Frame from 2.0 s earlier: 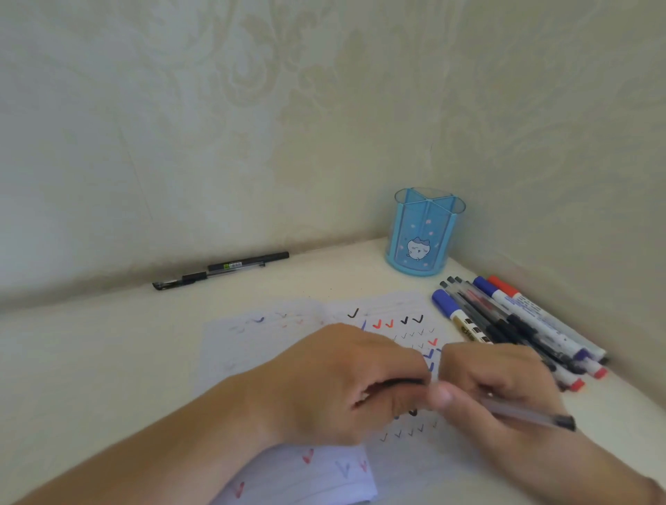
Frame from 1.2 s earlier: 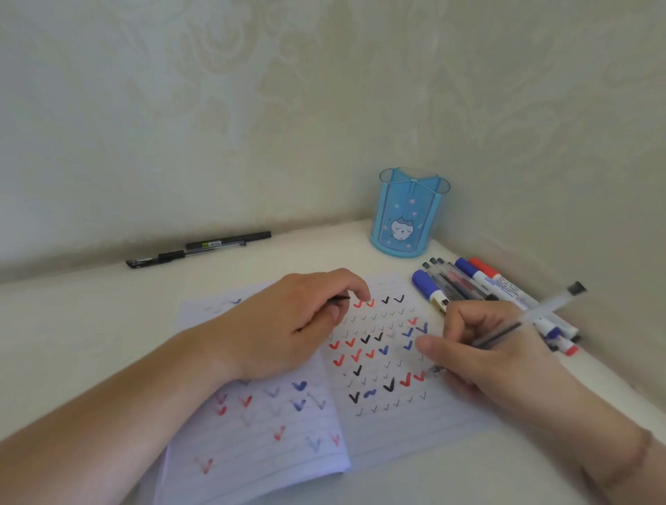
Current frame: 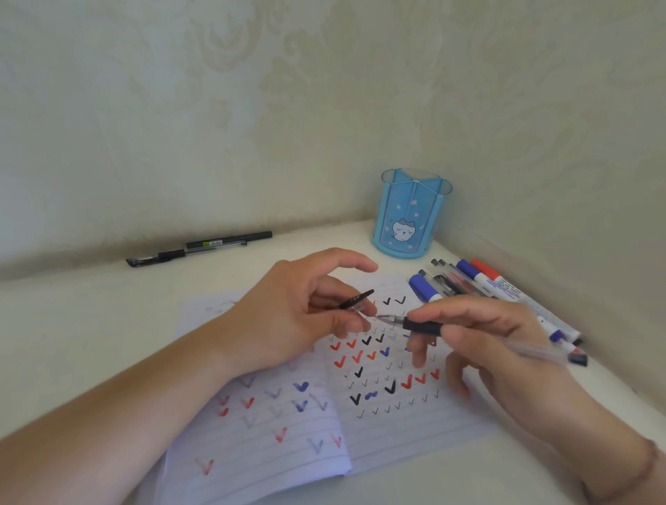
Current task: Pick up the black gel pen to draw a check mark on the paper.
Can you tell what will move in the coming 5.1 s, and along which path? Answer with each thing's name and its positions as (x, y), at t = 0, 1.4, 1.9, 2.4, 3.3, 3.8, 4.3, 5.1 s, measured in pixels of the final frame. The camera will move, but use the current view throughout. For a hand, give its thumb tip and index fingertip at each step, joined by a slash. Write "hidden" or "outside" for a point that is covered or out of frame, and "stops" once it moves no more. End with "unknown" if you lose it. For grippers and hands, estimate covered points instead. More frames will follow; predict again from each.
clear gel pen with black grip: (479, 336) (476, 306) (523, 259) (494, 309) hidden hidden hidden hidden
clear gel pen with black grip: (185, 253) (185, 253) (185, 253) (190, 249) (410, 337) (419, 360) (522, 298) (534, 354)
left hand: (364, 323)/(379, 272) (386, 310)/(388, 305) (331, 276)/(327, 249) (195, 256)/(195, 244) (395, 331)/(392, 334) (392, 357)/(377, 353) (379, 378)/(365, 324) (344, 378)/(366, 359)
right hand: (427, 350)/(407, 321) (461, 308)/(435, 289) (536, 249)/(542, 238) (491, 283)/(502, 291) (415, 333)/(445, 358) unknown

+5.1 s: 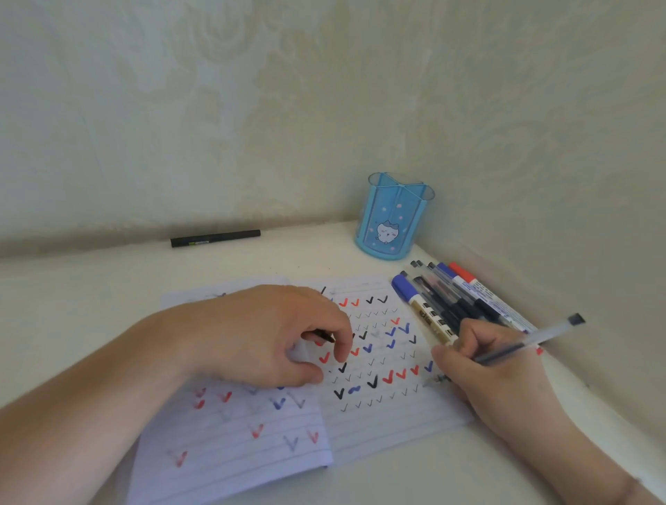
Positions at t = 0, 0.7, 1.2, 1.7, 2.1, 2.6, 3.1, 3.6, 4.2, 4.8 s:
clear gel pen with black grip: (507, 350) (508, 377) (488, 370) (465, 368) (510, 312) (471, 306) hidden hidden hidden hidden
solid black pen with green label: (215, 237) (215, 237) (215, 237) (215, 237) (215, 237) (217, 234) (279, 210) (405, 363) (506, 335) (493, 345)
left hand: (329, 373)/(351, 354) (353, 346)/(381, 325) (372, 340)/(393, 297) (378, 354)/(395, 315) (390, 385)/(405, 302) (214, 246)/(216, 229) (267, 215)/(282, 215) (391, 354)/(396, 349) (349, 325)/(359, 329) (343, 330)/(354, 338)
right hand: (432, 351)/(474, 375) (449, 370)/(445, 362) (450, 376)/(460, 361) (440, 398)/(434, 371) (485, 318)/(456, 320) (465, 286)/(476, 292) (426, 302)/(434, 311) (388, 344)/(412, 364) (437, 327)/(463, 354) (443, 345)/(479, 365)

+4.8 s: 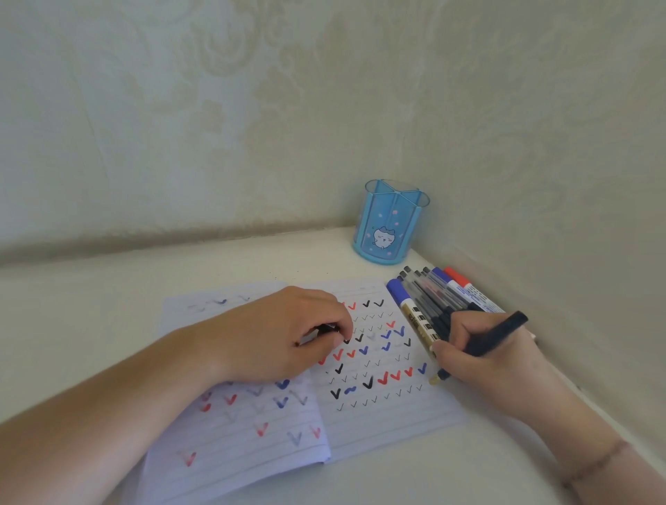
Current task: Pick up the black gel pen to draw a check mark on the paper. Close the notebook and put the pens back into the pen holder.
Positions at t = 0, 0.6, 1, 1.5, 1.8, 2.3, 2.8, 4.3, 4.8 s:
solid black pen with green label: (481, 346) (435, 336) (395, 334) (388, 336) (387, 315) (406, 280) hidden hidden hidden
blue and white notebook: (309, 373) (309, 373) (309, 373) (309, 373) (309, 373) (309, 373) (309, 373) (309, 373) (302, 351)
left hand: (340, 332)/(350, 340) (360, 332)/(380, 276) (371, 330)/(390, 277) (369, 331)/(392, 282) (357, 317)/(373, 273) (212, 262)/(214, 235) outside (336, 288)/(323, 268) (305, 298)/(267, 275)
right hand: (436, 347)/(470, 366) (454, 338)/(435, 324) (425, 346)/(407, 326) (401, 353)/(400, 343) (412, 323)/(412, 308) (451, 276)/(448, 281) outside (402, 238)/(414, 203) (391, 234)/(398, 224)

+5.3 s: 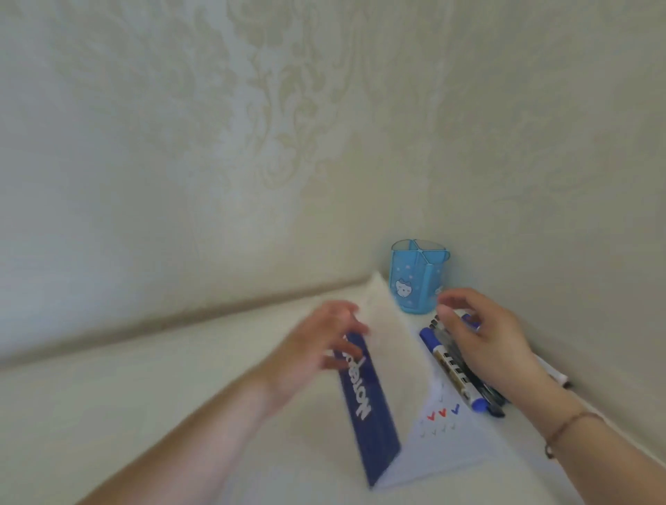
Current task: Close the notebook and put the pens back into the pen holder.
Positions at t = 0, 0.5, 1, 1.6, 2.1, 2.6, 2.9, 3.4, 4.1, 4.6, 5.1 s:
blue and white notebook: (395, 396) (402, 401) (189, 390) (165, 386) stops
blue pen holder: (417, 277) (417, 277) (417, 277) (413, 278) (385, 364) (387, 361) stops
blue marker with gold and white barrel: (453, 370) (453, 370) (453, 370) (453, 370) (455, 373) (458, 376) (449, 341) (437, 288) (421, 321) stops
blue marker with blue-printed white barrel: hidden hidden hidden hidden hidden hidden hidden hidden (479, 330) (490, 356) (494, 297)
left hand: (359, 321)/(361, 315) (428, 470)/(401, 387) (142, 468)/(184, 388) (311, 289)/(310, 277) (357, 305)/(363, 295) (393, 365)/(381, 300) (386, 356)/(380, 298) (370, 322)/(375, 297) (373, 329)/(376, 302) (374, 328)/(376, 301) (374, 336)/(377, 302)
right hand: (440, 308)/(436, 297) (442, 389)/(438, 387) (429, 320)/(444, 263) (420, 275)/(425, 271) (408, 383)/(415, 361) (431, 339)/(436, 332) (441, 313)/(431, 286) (452, 283)/(469, 249) (495, 331)/(492, 333) (500, 351)/(492, 349) (497, 287)/(492, 255)

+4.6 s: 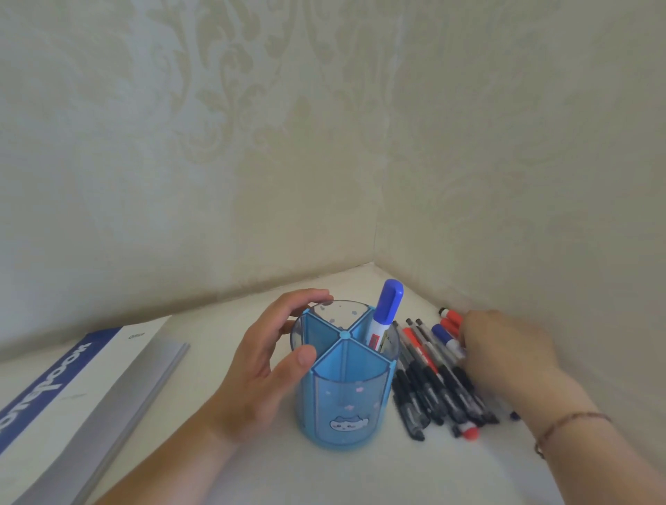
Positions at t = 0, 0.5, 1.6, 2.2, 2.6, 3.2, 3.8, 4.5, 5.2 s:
blue marker with blue-printed white barrel: (458, 352) (465, 288) (468, 258) (330, 296) stops
white marker with red cap: hidden (470, 369) (470, 369) (470, 369) (471, 369) (394, 301) (348, 362) stops
white marker with red cap: (483, 357) (483, 357) (483, 357) (483, 357) (483, 357) (472, 362) (467, 364) (385, 339) (373, 366)
left hand: (321, 333)/(328, 297) (319, 346)/(329, 298) (324, 341)/(328, 295) (318, 339)/(327, 295) (308, 330)/(314, 325) (315, 349)/(307, 331) (314, 348)/(306, 332) (330, 359)/(295, 271) (326, 362)/(304, 271)
right hand: (468, 345)/(460, 344) (467, 275)/(461, 237) (505, 246)/(493, 223) (435, 265)/(430, 241) (447, 354)/(470, 348) (401, 305)/(444, 224) (456, 355)/(458, 347) (383, 339)/(395, 286) (416, 360)/(417, 364)

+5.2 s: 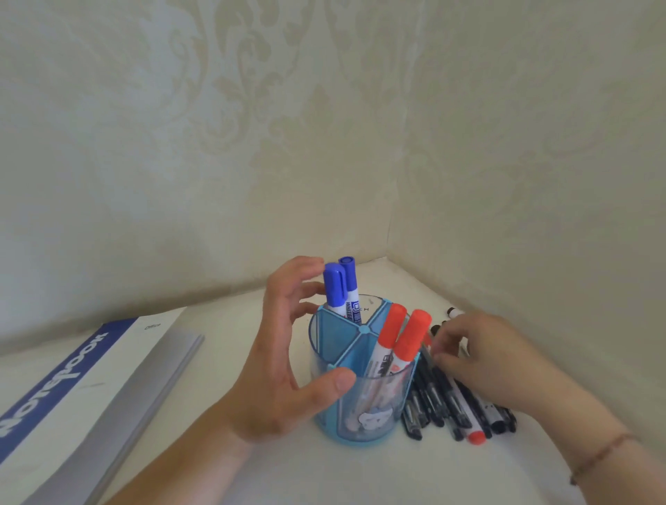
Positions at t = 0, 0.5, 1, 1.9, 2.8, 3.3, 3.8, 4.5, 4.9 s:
red marker with half-red barrel: (455, 390) (457, 382) (466, 286) (486, 262) (438, 309) (344, 344) stops
white marker with black cap: (487, 406) (487, 406) (487, 406) (487, 406) (487, 406) (487, 406) (487, 406) (486, 368) (477, 302)
left hand: (347, 357)/(324, 264) (352, 363)/(329, 269) (352, 363)/(330, 268) (352, 364)/(329, 269) (355, 367)/(332, 270) (356, 366)/(335, 269) (328, 344)/(323, 272) (345, 362)/(326, 269) (348, 361)/(325, 272)
right hand: (434, 356)/(435, 360) (436, 351)/(436, 337) (477, 286)/(457, 255) (491, 270)/(453, 282) (485, 301)/(527, 211) (475, 272)/(466, 259) (462, 344)/(479, 352) (450, 339)/(447, 311) (438, 303)/(487, 247)

